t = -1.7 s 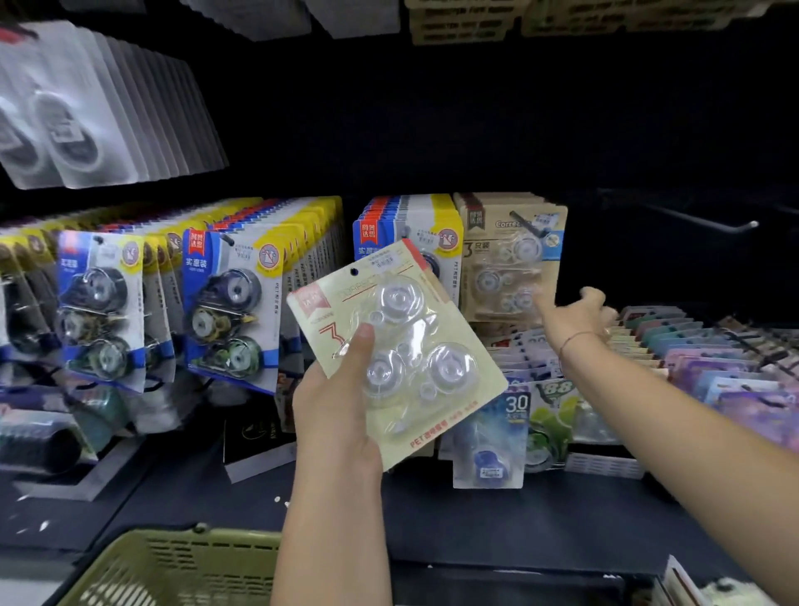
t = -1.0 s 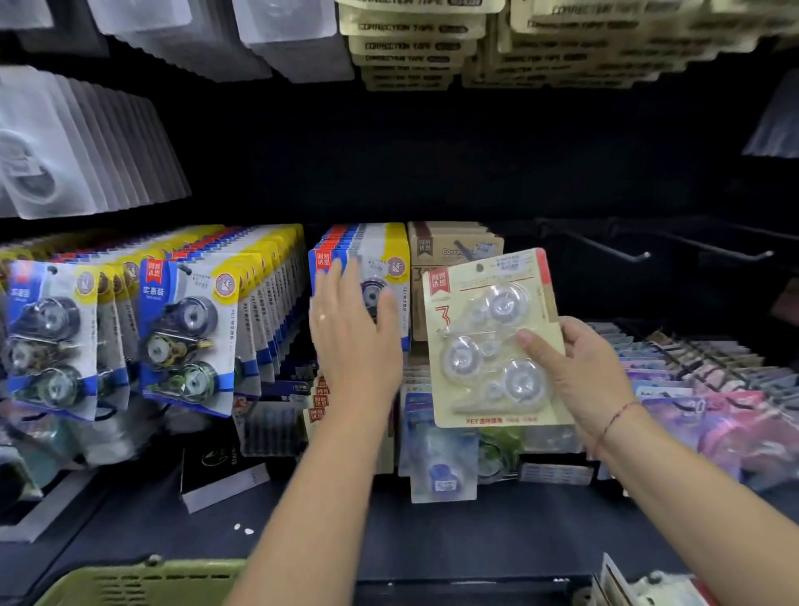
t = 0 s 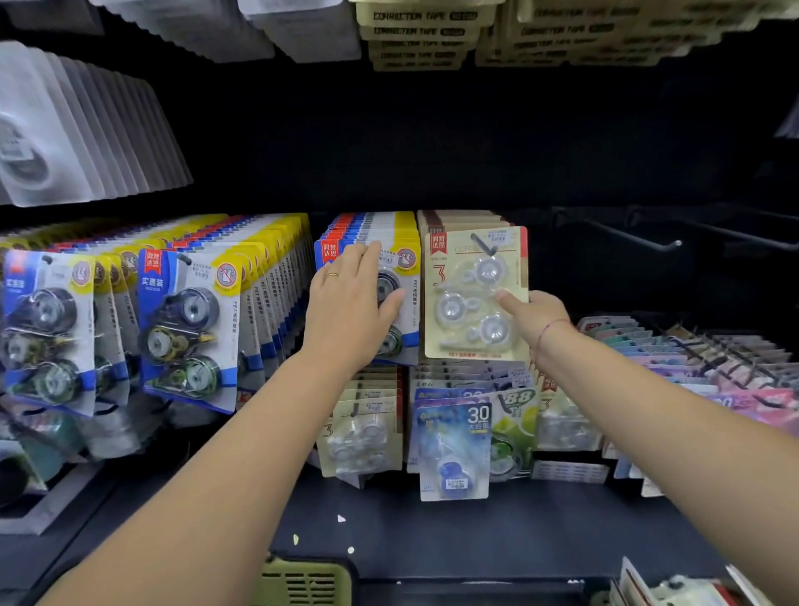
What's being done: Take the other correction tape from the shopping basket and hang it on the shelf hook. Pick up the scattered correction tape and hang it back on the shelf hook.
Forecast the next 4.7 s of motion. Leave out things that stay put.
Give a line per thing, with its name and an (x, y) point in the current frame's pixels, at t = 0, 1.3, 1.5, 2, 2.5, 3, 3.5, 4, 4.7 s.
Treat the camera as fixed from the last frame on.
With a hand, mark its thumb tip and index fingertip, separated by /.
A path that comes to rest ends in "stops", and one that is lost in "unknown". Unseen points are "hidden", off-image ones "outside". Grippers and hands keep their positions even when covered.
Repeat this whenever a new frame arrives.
left hand: (398, 284)/(371, 237) outside outside outside outside outside outside outside outside
right hand: (496, 288)/(497, 300) outside outside outside outside outside outside outside outside

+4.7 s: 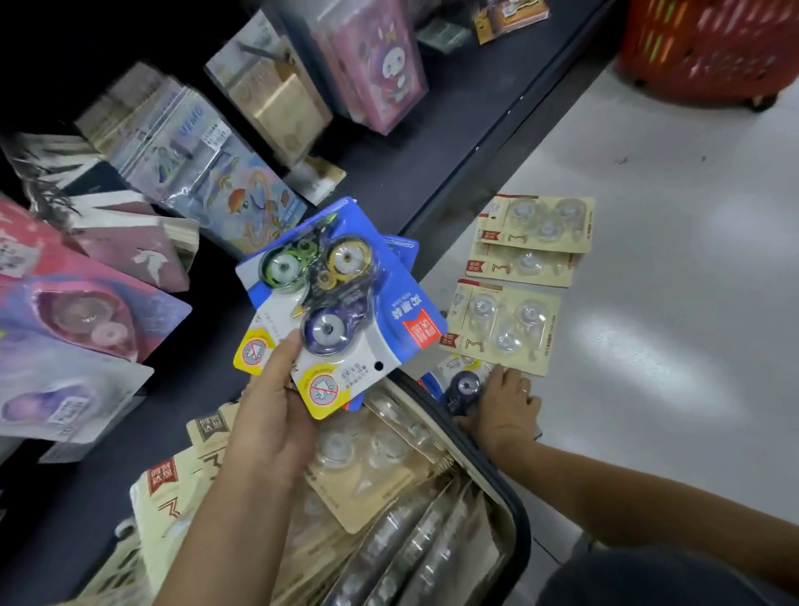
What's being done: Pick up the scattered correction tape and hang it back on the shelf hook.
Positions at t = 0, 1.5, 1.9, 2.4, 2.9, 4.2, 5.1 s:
pale yellow correction tape pack: (538, 222) (538, 222) (525, 223) (526, 268) (540, 312) (191, 326) (146, 334)
pale yellow correction tape pack: (523, 264) (523, 264) (523, 264) (511, 290) hidden hidden hidden
pale yellow correction tape pack: (502, 326) (502, 326) (502, 326) (502, 326) (502, 326) (462, 372) (492, 331)
blue correction tape pack: (337, 306) (498, 415) (447, 300) (438, 297) (425, 310) hidden hidden
blue correction tape pack: (464, 390) (386, 333) (343, 300) (341, 305) (332, 309) (276, 382) (234, 390)
left hand: (302, 327)/(310, 312) (388, 321)/(387, 298) (327, 287)/(334, 276) (321, 288)/(331, 279) (318, 295)/(322, 287) (129, 350)/(208, 320) (71, 376)/(160, 340)
right hand: (457, 413)/(496, 369) (406, 277)/(437, 234) (532, 238)/(572, 202) (505, 270)/(531, 229) (515, 300)/(536, 294) (472, 380)/(505, 344) (487, 343)/(509, 320)

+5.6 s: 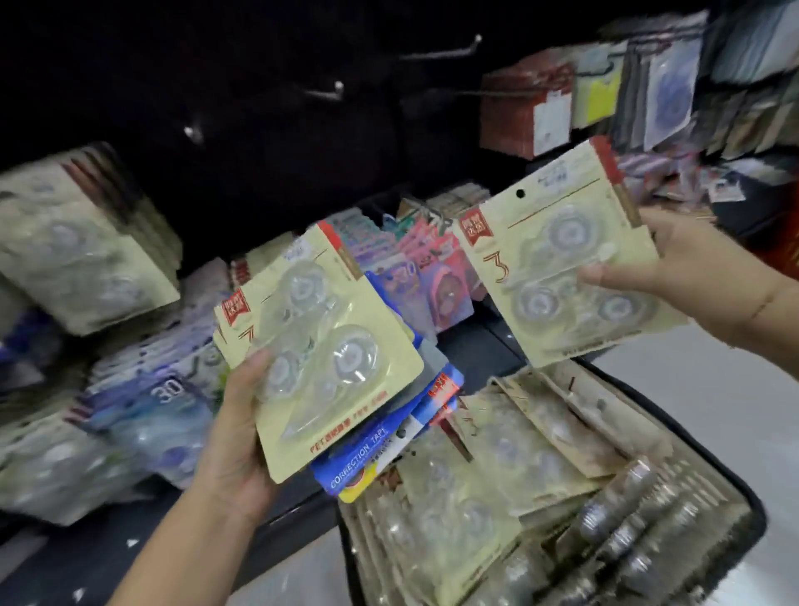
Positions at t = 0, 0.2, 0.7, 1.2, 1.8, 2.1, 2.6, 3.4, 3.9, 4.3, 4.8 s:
pale yellow correction tape pack: (320, 350) (58, 420) outside outside outside outside outside outside (40, 271) outside outside
pale yellow correction tape pack: (572, 256) (384, 271) (16, 326) (57, 299) outside outside outside outside hidden hidden hidden
blue correction tape pack: (381, 431) (201, 473) outside outside outside outside outside outside outside outside outside
left hand: (273, 353)/(307, 328) (14, 417)/(73, 375) outside outside outside outside outside outside outside outside outside
right hand: (581, 281)/(574, 246) (381, 286)/(387, 250) outside/(17, 293) (37, 276)/(58, 275) outside outside outside/(14, 309) (18, 311)/(37, 307) (81, 279)/(169, 271) outside outside

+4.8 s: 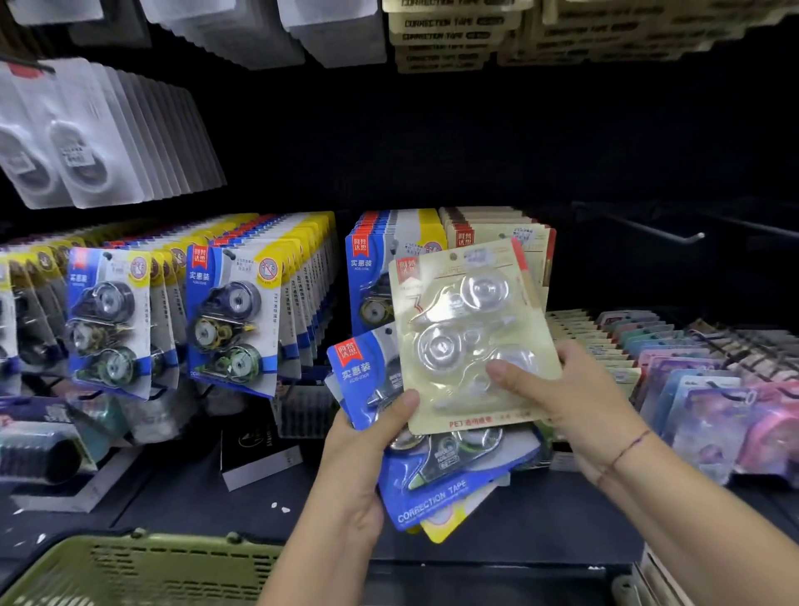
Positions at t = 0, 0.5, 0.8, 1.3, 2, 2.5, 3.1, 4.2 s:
pale yellow correction tape pack: (474, 337) (534, 316) (506, 293) (510, 282) stops
blue correction tape pack: hidden hidden hidden hidden (218, 370) (225, 379) (291, 364) (406, 313)
blue correction tape pack: (424, 444) (369, 398) (378, 398) (397, 392) (420, 321) (401, 307) (392, 291) hidden
left hand: (419, 406)/(406, 380) (359, 386)/(348, 364) (365, 381)/(357, 367) (397, 387)/(372, 367) (188, 355)/(176, 354) (170, 357)/(189, 364) (254, 349)/(262, 356) (143, 386)/(159, 402)
right hand: (493, 372)/(508, 351) (553, 329)/(561, 325) (524, 305)/(528, 316) (418, 401)/(444, 384) (435, 328)/(452, 320) (412, 322)/(425, 318) (348, 425)/(343, 463) (421, 234)/(436, 260)

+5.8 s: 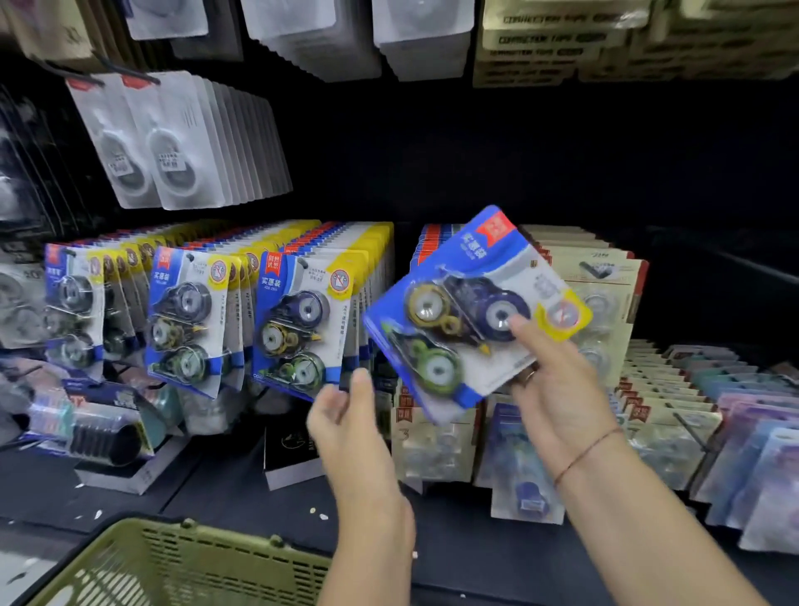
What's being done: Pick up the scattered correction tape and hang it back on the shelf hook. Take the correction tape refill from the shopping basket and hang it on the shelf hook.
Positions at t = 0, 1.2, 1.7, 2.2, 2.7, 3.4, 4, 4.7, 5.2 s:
blue correction tape pack: (474, 312) (446, 327) stops
bunch of tan correction tape packs: hidden hidden outside outside outside outside outside (639, 582) outside
left hand: (358, 371)/(343, 372) (415, 311)/(381, 274) outside outside outside outside outside (631, 553)/(624, 548) outside/(696, 603)
right hand: (502, 324)/(496, 306) (577, 346)/(587, 361) outside outside outside outside outside outside outside

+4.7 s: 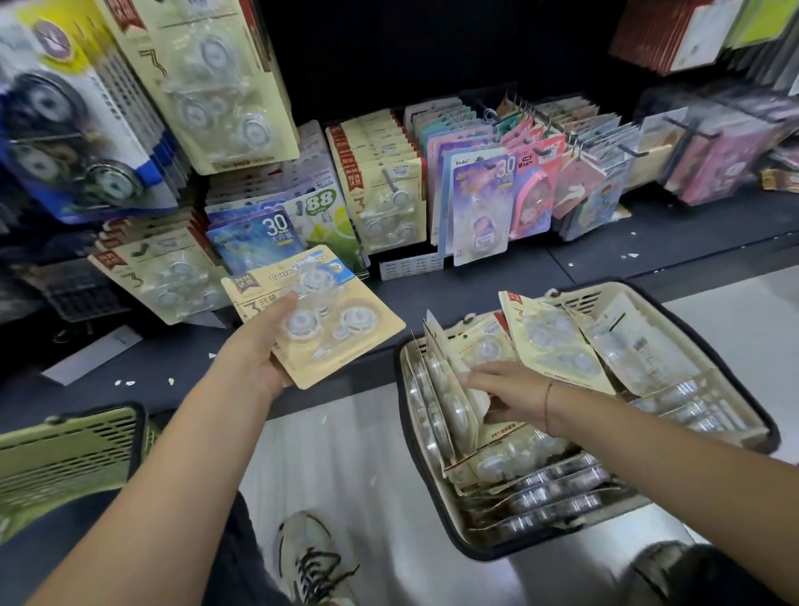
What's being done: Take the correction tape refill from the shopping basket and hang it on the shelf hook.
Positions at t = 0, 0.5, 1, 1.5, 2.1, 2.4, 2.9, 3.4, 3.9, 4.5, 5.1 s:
bunch of tan correction tape packs: (318, 315) (386, 335) (424, 343) (405, 340) (381, 307) (367, 307) (328, 293) (296, 283) (277, 280) outside outside
tan correction tape pack: (456, 381) (508, 310) (472, 306) (468, 325) (456, 340) (442, 335) (409, 314) (381, 297) (368, 289) (27, 108) (11, 139)
pale yellow correction tape pack: (556, 344) (556, 344) (556, 344) (556, 344) (540, 324) (542, 342) (547, 339) (545, 339) (503, 368) (374, 188) (244, 105)
left hand: (305, 296)/(308, 295) (379, 311)/(374, 312) (433, 307)/(435, 307) (451, 328)/(447, 328) (438, 322)/(434, 315) (424, 319)/(422, 318) (390, 289)/(386, 280) (363, 284)/(363, 275) (342, 272)/(336, 261) outside outside
right hand: (456, 378)/(457, 387) (560, 291)/(555, 317) (474, 347)/(479, 301) (455, 379)/(433, 333) (512, 303)/(509, 325) (525, 350)/(581, 334) (556, 346)/(577, 344) (571, 345)/(592, 328) (533, 386)/(556, 362) (392, 182)/(388, 163) (254, 94)/(261, 91)

